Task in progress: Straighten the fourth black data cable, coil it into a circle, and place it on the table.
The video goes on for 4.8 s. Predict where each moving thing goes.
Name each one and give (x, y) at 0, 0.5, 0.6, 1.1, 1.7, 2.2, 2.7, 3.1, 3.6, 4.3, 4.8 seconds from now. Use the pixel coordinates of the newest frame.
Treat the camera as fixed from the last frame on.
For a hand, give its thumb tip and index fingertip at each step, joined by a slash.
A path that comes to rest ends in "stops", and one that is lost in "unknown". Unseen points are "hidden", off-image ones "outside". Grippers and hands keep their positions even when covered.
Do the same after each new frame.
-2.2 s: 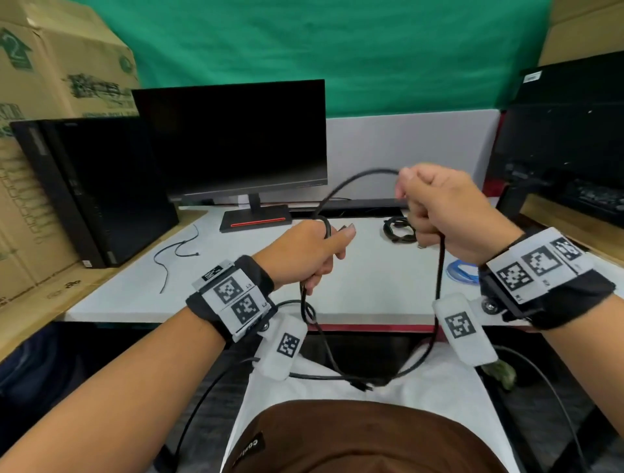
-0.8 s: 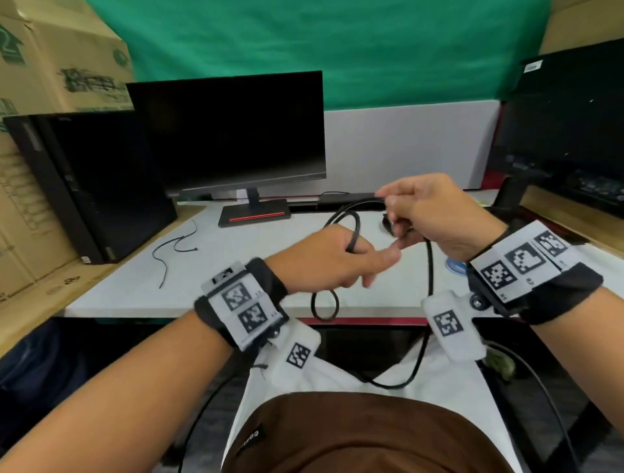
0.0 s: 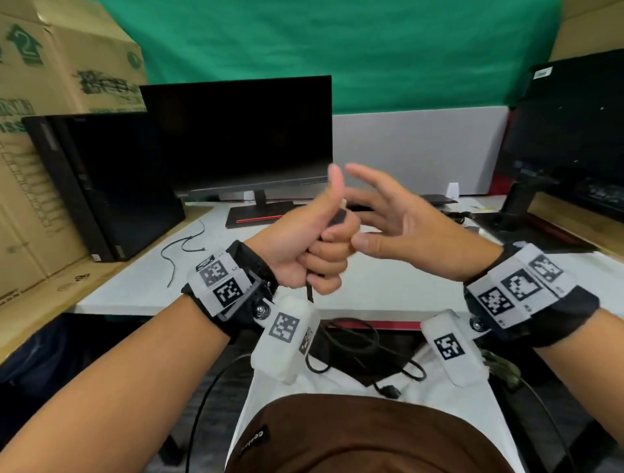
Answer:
black data cable: (341, 327) (357, 272) (351, 276) (363, 264) (370, 258) (346, 250) (367, 217) (344, 252) (357, 226) (358, 239) (374, 256)
left hand: (334, 164)/(323, 231) (358, 164)/(349, 224) (360, 167)/(345, 227) (369, 178)/(357, 235) (371, 173)/(362, 213) (357, 176)/(336, 218) (373, 240)/(352, 275) (351, 192)/(346, 224) (310, 160)/(317, 212) (330, 169)/(333, 221) (366, 190)/(368, 232)
right hand: (351, 239)/(339, 179) (383, 177)/(402, 204) (366, 201)/(378, 219) (371, 191)/(374, 199) (373, 176)/(361, 192) (377, 285)/(418, 298) (406, 174)/(423, 195) (328, 248)/(351, 263) (364, 206)/(341, 208) (368, 177)/(359, 202) (357, 186)/(395, 216)

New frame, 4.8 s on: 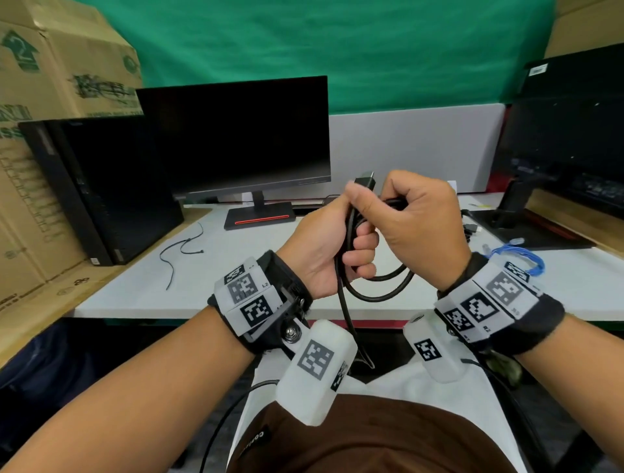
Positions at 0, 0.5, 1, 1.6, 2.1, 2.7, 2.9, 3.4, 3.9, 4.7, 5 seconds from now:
black data cable: (371, 256) (370, 250) (352, 214) (354, 243) (363, 234) (345, 203) (337, 238) (340, 224) (342, 227) (351, 229) (327, 222)
left hand: (361, 190)/(363, 232) (368, 174)/(348, 227) (329, 161)/(325, 207) (346, 179)/(338, 223) (334, 157)/(357, 219) (315, 126)/(311, 183) (344, 166)/(314, 217) (333, 185)/(345, 239) (318, 174)/(330, 210) (333, 166)/(343, 213) (318, 145)/(309, 199)
right hand: (352, 186)/(390, 215) (365, 169)/(363, 185) (385, 180)/(358, 195) (353, 192)/(343, 174) (364, 171)/(368, 203) (332, 302)/(358, 326) (373, 265)/(409, 283) (369, 197)/(353, 198) (328, 284)/(344, 208) (359, 210)/(359, 231) (374, 295)/(401, 314)

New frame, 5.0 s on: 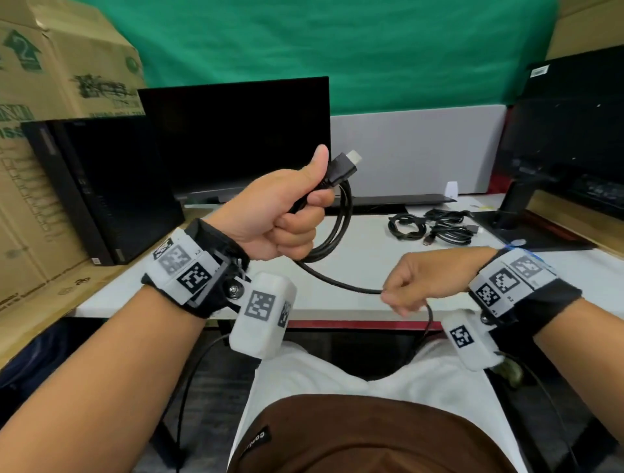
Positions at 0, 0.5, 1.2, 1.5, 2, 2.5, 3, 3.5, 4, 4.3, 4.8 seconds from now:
black data cable: (330, 222) (352, 227) (329, 237) (341, 227) (346, 207) (349, 240) (326, 242) (347, 237) (348, 240) (358, 239) (348, 245)
left hand: (321, 145)/(312, 200) (353, 200)/(340, 245) (339, 187)/(327, 225) (327, 170)/(326, 217) (323, 145)/(325, 201) (363, 222)/(324, 256) (336, 185)/(325, 235) (347, 193)/(326, 234) (341, 195)/(334, 231) (342, 181)/(341, 209) (329, 184)/(335, 211)
right hand: (376, 295)/(403, 314) (382, 199)/(364, 208) (354, 302)/(372, 312) (353, 276)/(346, 281) (340, 313)/(342, 330) (402, 201)/(420, 217) (343, 270)/(340, 271) (374, 225)/(345, 231) (351, 210)/(344, 233) (375, 203)/(359, 212) (350, 214)/(339, 220)

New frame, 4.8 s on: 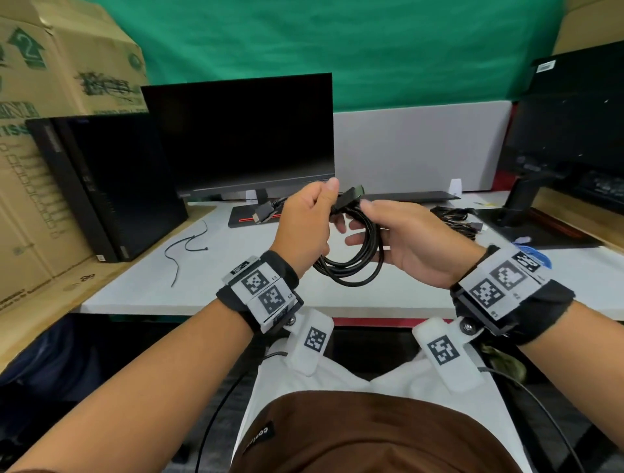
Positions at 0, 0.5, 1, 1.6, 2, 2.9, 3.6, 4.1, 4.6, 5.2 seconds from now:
black data cable: (351, 242) (346, 236) (348, 240) (313, 219) (341, 243) (354, 243) (353, 248) (350, 246) (367, 250) (377, 268)
left hand: (333, 180)/(339, 208) (317, 177)/(314, 216) (341, 175)/(335, 205) (285, 169)/(292, 194) (329, 175)/(331, 223) (345, 171)/(333, 220) (347, 203)/(357, 213) (341, 184)/(362, 210) (373, 201)/(382, 214) (368, 236)/(393, 202)
right hand: (354, 211)/(342, 216) (358, 228)/(351, 216) (344, 226)/(361, 235) (344, 200)/(359, 244) (384, 178)/(384, 201) (381, 219)/(354, 230) (357, 228)/(346, 207) (370, 206)/(371, 214) (399, 175)/(396, 199) (368, 206)/(367, 244)

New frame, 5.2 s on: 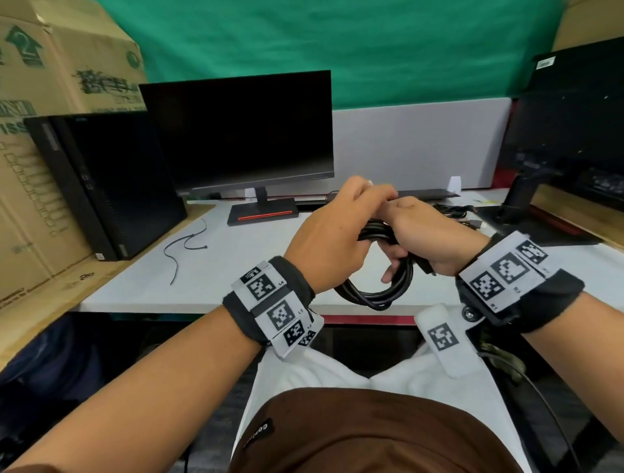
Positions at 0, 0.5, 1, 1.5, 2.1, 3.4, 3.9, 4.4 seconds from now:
black data cable: (375, 265) (367, 254) (360, 241) (357, 226) (371, 240) (358, 240) (371, 233) (366, 240)
left hand: (366, 233)/(391, 199) (355, 219)/(361, 211) (368, 217)/(353, 232) (356, 164)/(360, 205) (378, 203)/(373, 202) (349, 175)/(335, 207) (366, 182)/(365, 211) (361, 171)/(356, 215)
right hand: (366, 203)/(365, 242) (345, 221)/(375, 243) (354, 197)/(358, 218) (367, 179)/(375, 201) (365, 185)/(378, 231) (366, 189)/(350, 222) (396, 189)/(372, 208) (397, 190)/(382, 223)

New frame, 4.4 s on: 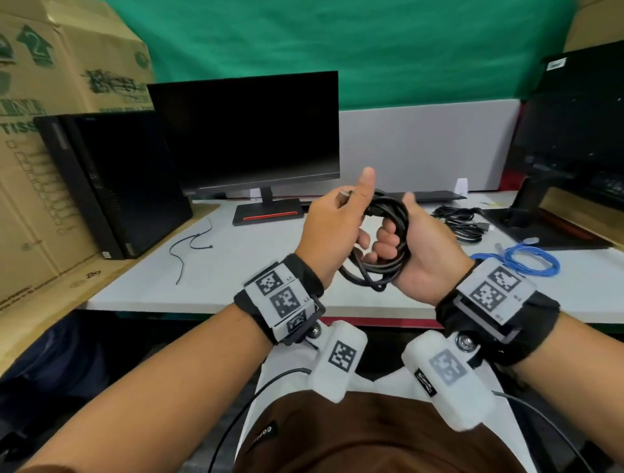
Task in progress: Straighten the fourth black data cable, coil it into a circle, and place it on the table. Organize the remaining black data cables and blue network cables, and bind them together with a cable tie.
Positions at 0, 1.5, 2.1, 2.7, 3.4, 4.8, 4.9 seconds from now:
black data cable: (374, 242) (376, 233) (367, 241) (368, 237) (383, 232) (381, 222) (381, 222)
black cable tie: (198, 236) (198, 236) (198, 236) (198, 236) (198, 236) (249, 225) (263, 217)
left hand: (371, 172)/(365, 217) (352, 190)/(349, 225) (350, 193)/(335, 232) (355, 222)/(351, 244) (367, 234)/(363, 237) (252, 234)/(257, 233) (266, 224)/(269, 221)
right hand: (406, 192)/(391, 225) (397, 201)/(382, 235) (377, 204)/(356, 241) (382, 226)/(387, 230) (399, 228)/(399, 233) (319, 247)/(336, 247) (315, 236)/(327, 240)

